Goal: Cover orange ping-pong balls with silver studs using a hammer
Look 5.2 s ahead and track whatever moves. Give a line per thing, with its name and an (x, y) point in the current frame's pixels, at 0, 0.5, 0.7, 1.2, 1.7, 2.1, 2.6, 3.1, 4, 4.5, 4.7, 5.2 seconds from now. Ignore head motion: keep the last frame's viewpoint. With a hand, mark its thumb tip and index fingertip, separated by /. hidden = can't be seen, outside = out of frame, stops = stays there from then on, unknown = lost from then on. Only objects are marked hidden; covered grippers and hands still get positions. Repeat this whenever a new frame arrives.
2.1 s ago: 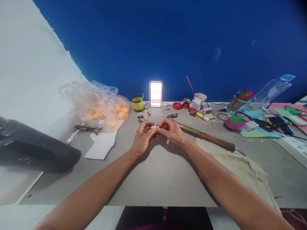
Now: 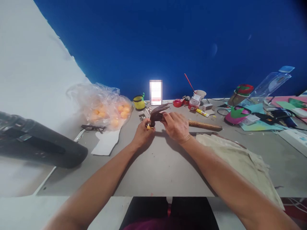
claw hammer with wooden handle: (185, 122) (186, 117) (184, 122) (187, 116) (185, 122) (185, 122) (193, 119) (199, 129) stops
left hand: (155, 128)/(153, 125) (155, 130)/(154, 124) (156, 129)/(154, 125) (155, 128)/(153, 122) (157, 129)/(154, 123) (156, 130)/(153, 125) (155, 125)/(151, 119) (147, 118)/(156, 119) (156, 121)/(155, 126) (147, 115)/(156, 121) (148, 117)/(156, 119) (153, 128)/(156, 120)
right hand: (163, 117)/(164, 113) (165, 115)/(165, 110) (164, 116)/(163, 112) (165, 114)/(165, 110) (164, 115)/(164, 110) (163, 116)/(162, 113) (170, 113)/(171, 107) (177, 118)/(178, 114) (176, 119)/(177, 114) stops

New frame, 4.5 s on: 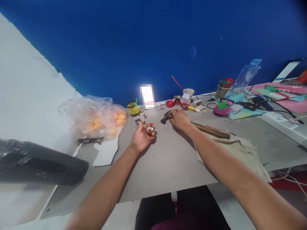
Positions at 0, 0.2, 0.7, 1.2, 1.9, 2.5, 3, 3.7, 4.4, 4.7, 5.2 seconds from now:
left hand: (143, 119)/(152, 123) (144, 121)/(151, 122) (150, 130)/(152, 123) (147, 124)/(151, 127) unknown

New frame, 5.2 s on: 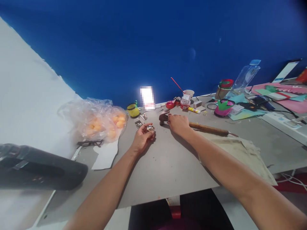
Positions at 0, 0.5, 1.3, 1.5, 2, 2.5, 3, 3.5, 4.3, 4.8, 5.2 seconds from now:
claw hammer with wooden handle: (192, 125) (192, 124) (179, 120) (178, 121) (180, 119) (179, 118) (179, 121) (180, 119) (178, 118) stops
left hand: (156, 131)/(151, 124) (156, 131)/(151, 125) (157, 133)/(154, 129) (156, 133)/(154, 130) (156, 136)/(154, 129) (157, 135)/(154, 128) (154, 135)/(152, 130) unknown

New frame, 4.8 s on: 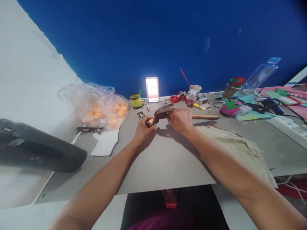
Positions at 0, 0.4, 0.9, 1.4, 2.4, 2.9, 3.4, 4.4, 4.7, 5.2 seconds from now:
claw hammer with wooden handle: (185, 116) (184, 115) (185, 113) (184, 117) (200, 124) stops
orange ping-pong ball with silver studs: (151, 122) (151, 122) (152, 121) (150, 123) (153, 119) (155, 122) (158, 119) (160, 122) (158, 122) (157, 123)
right hand: (170, 114)/(171, 115) (169, 114)/(170, 115) (171, 112)/(172, 113) (169, 115)/(169, 115) (178, 116)/(180, 113) (155, 129)/(151, 116) (157, 125)/(155, 117) (159, 126)/(159, 121) (158, 128)/(157, 120) (156, 128)/(153, 121)

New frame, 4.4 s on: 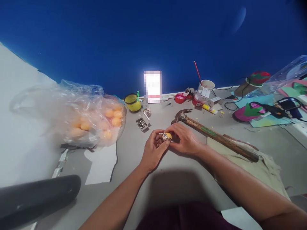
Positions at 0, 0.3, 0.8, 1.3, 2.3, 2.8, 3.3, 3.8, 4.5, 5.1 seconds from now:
left hand: (169, 140)/(166, 133) (168, 141)/(166, 134) (164, 141)/(162, 130) (168, 142)/(163, 130) (138, 127)/(140, 126) (142, 124)/(144, 127) (140, 122)/(142, 124) (139, 123)/(141, 124) (159, 134)/(157, 134) (164, 138)/(161, 139)
right hand: (166, 141)/(166, 135) (164, 144)/(163, 134) (162, 145)/(158, 136) (162, 145)/(159, 138) (165, 140)/(162, 131) (165, 141)/(162, 132) (165, 141)/(163, 132) (165, 141)/(163, 133) (164, 141)/(162, 131) (162, 141)/(160, 133)

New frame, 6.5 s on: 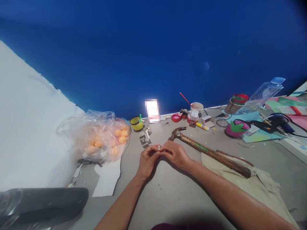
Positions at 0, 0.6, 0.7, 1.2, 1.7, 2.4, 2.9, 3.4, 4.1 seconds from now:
orange ping-pong ball with silver studs: (160, 149) (159, 148) (159, 148) (159, 149) (156, 148) (153, 148) (155, 148) stops
left hand: (162, 151)/(159, 153) (163, 153)/(158, 152) (163, 154)/(158, 151) (162, 152)/(158, 145) (156, 149)/(154, 144) (151, 144)/(155, 142) (153, 146)/(155, 143) (155, 147)/(158, 145) (157, 151)/(157, 143)
right hand: (160, 152)/(158, 152) (161, 154)/(160, 154) (161, 155)/(161, 155) (164, 149)/(164, 151) (163, 147)/(166, 147) stops

